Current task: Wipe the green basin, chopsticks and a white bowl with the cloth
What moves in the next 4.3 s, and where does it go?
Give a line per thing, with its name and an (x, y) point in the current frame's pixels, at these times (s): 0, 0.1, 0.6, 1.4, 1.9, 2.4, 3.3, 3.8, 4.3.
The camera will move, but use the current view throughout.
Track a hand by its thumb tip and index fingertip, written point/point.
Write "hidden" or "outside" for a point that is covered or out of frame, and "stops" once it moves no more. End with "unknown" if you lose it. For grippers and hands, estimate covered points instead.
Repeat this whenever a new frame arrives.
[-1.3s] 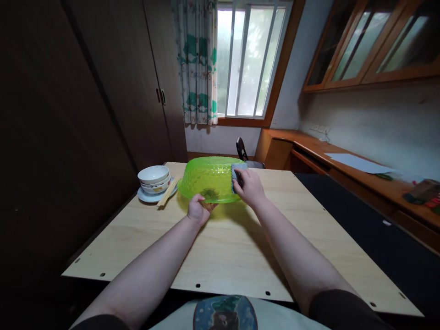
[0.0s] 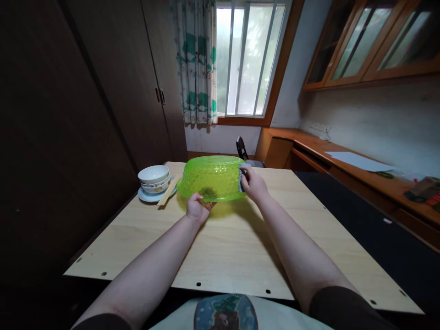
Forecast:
gray cleaning cloth: (244, 177) (241, 177) (243, 176) (237, 175) (245, 174) (241, 174) (230, 174) (227, 182) (222, 183)
left hand: (203, 196)/(207, 183) (204, 196)/(207, 184) (202, 195)/(206, 183) (202, 195)/(206, 182) (200, 194)/(205, 182) (195, 191)/(198, 181) (192, 182)/(202, 179) (207, 192)/(213, 182) (203, 191)/(209, 181)
right hand: (242, 175)/(239, 168) (238, 178)/(235, 169) (241, 176)/(242, 169) (237, 178)/(235, 166) (245, 174)/(243, 167) (244, 176)/(242, 176) (234, 190)/(239, 183) (227, 193)/(229, 188) (222, 192)/(218, 178)

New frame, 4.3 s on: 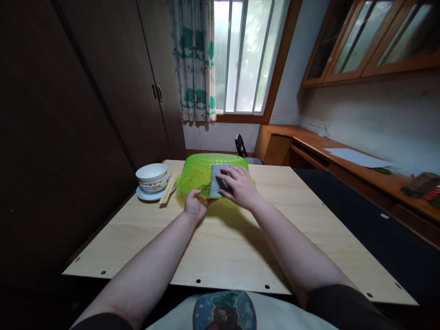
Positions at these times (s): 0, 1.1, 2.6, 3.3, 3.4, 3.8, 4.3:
gray cleaning cloth: (221, 181) (225, 179) (242, 179) (237, 174) (235, 176) (241, 176) (243, 173)
right hand: (221, 189)/(216, 175) (230, 187)/(221, 178) (240, 167)/(242, 174) (233, 174)/(237, 178) (232, 174)/(234, 176) (237, 170)/(240, 167) (241, 167)/(242, 163)

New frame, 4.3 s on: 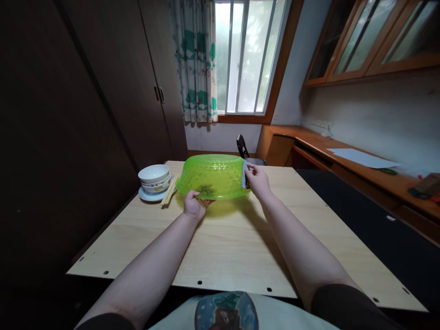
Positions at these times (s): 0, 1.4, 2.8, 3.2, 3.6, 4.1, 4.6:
gray cleaning cloth: (245, 174) (245, 170) (234, 173) (230, 175) (229, 179) (235, 178) (236, 175)
left hand: (199, 191)/(206, 180) (192, 188)/(197, 178) (208, 187)/(218, 181) (213, 193)/(218, 182) (218, 198)/(223, 188) (215, 197)/(221, 185) (212, 195)/(218, 182)
right hand: (243, 168)/(244, 164) (251, 169)/(248, 168) (228, 190)/(226, 191) (224, 193)/(225, 189) (224, 183)/(222, 172) (232, 178)/(230, 166) (230, 184)/(230, 163)

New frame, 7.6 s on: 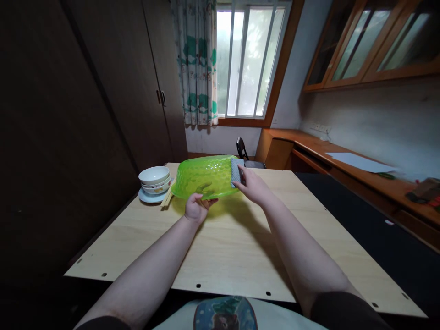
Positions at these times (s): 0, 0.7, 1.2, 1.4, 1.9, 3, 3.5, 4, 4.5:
left hand: (202, 194)/(207, 181) (202, 194)/(207, 181) (202, 194)/(207, 181) (203, 195)/(208, 181) (203, 195)/(209, 181) (202, 195)/(208, 182) (203, 195)/(208, 182) (200, 193)/(205, 181) (191, 183)/(203, 180)
right hand: (234, 182)/(236, 164) (229, 184)/(233, 165) (234, 181)/(236, 164) (232, 180)/(235, 164) (237, 177)/(235, 164) (233, 180)/(234, 165) (229, 184)/(229, 167) (240, 176)/(241, 163) (235, 189)/(235, 183)

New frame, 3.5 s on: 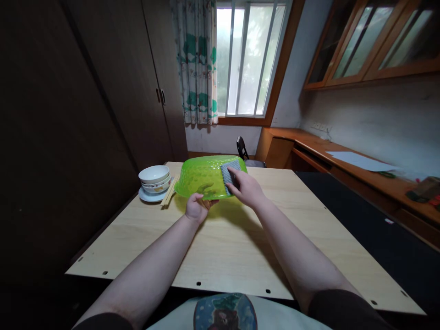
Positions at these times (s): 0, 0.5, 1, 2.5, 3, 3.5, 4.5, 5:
gray cleaning cloth: (230, 177) (241, 171) (239, 169) (241, 180) (235, 181) (232, 178) (241, 174) (237, 173)
left hand: (203, 194)/(208, 181) (199, 192)/(205, 180) (190, 182)/(202, 179) (208, 196)/(215, 183) (210, 197)/(217, 185) (210, 197)/(217, 185) (207, 195)/(213, 184) (205, 195)/(212, 182)
right hand: (229, 183)/(228, 166) (239, 175)/(241, 163) (234, 188)/(235, 182) (241, 178)/(235, 168) (232, 180)/(228, 172) (228, 181)/(225, 168) (239, 175)/(236, 162) (236, 177)/(233, 165)

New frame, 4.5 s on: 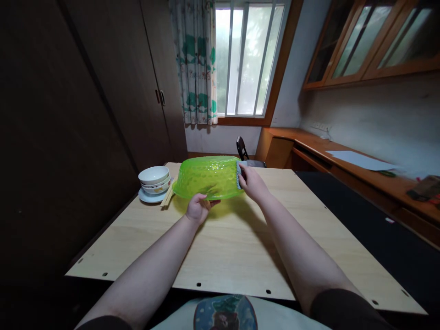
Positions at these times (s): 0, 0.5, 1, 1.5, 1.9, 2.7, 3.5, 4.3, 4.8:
gray cleaning cloth: (241, 174) (237, 173) (233, 174) (232, 175) (241, 173) (236, 169) (225, 176) (226, 179) (231, 176)
left hand: (206, 195)/(213, 184) (205, 195)/(212, 183) (205, 195)/(211, 183) (204, 194)/(211, 182) (201, 193)/(207, 181) (184, 182)/(196, 179) (214, 197)/(217, 197) (217, 199)/(219, 196) (213, 198)/(216, 198)
right hand: (239, 175)/(236, 163) (236, 178)/(233, 165) (232, 181)/(227, 167) (230, 181)/(226, 168) (240, 173)/(238, 162) (234, 187)/(234, 184) (220, 193)/(221, 193) (224, 187)/(217, 174) (229, 182)/(230, 167)

